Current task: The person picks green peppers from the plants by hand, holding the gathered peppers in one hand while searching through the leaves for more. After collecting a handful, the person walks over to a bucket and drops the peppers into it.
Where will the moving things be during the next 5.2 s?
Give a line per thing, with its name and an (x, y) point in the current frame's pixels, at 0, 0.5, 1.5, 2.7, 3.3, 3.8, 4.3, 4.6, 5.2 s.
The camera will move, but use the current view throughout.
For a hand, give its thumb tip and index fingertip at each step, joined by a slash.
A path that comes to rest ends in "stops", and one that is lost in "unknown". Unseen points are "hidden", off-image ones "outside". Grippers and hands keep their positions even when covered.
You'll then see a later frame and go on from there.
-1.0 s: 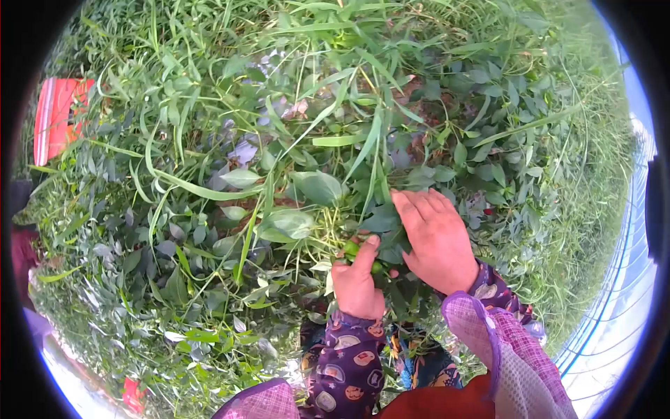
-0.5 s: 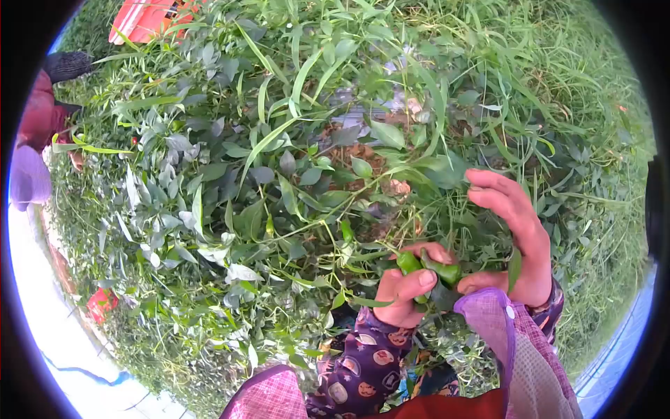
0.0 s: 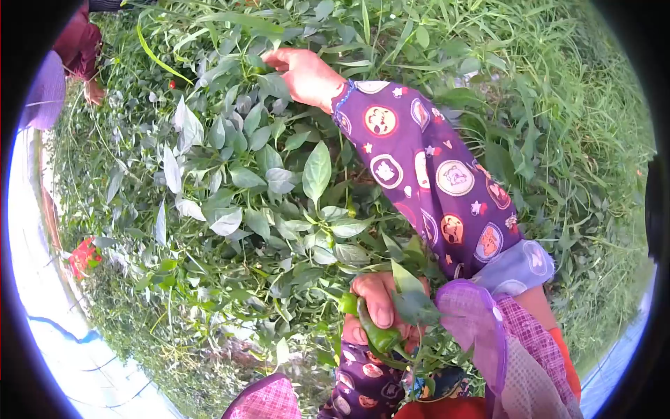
bunch of green peppers: (372, 323) (399, 304) (381, 286) (359, 248) (366, 249) (338, 252) (307, 254) (287, 255) (289, 261)
left hand: (355, 340)/(384, 329) (400, 324)/(418, 297) (406, 277)/(397, 264) (369, 253)/(355, 240) (375, 255)/(361, 240) (380, 255)/(362, 238) (366, 259)/(349, 243) (290, 240)/(297, 226) (271, 242)/(280, 230)
right hand: (269, 80)/(267, 64) (370, 163)/(363, 161) (371, 264)/(366, 243) (390, 264)/(392, 260) (488, 211)/(477, 197) (266, 187)/(264, 179) (304, 221)/(284, 212) (326, 246)/(308, 232) (309, 227)/(282, 208)

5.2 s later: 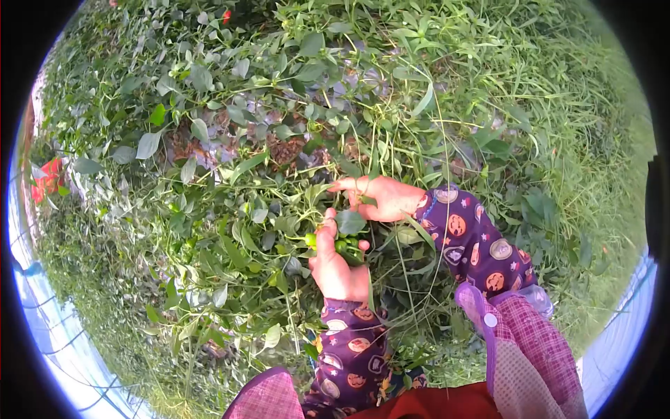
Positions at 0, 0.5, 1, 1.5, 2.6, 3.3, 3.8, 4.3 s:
bunch of green peppers: (337, 246) (319, 242) (309, 241) (311, 242) (324, 284) outside outside outside
single green pepper: hidden hidden hidden (235, 157) hidden (479, 391) hidden hidden
left hand: (325, 222)/(331, 212) (321, 223)/(326, 216) (313, 228)/(321, 218) (318, 227)/(322, 217) (326, 270)/(336, 246) (446, 412)/(446, 404) outside outside
right hand: (358, 216)/(331, 189) (265, 145)/(269, 143) (238, 141)/(252, 152) (237, 166)/(238, 150) (327, 307)/(325, 293) (484, 378)/(478, 382) outside outside

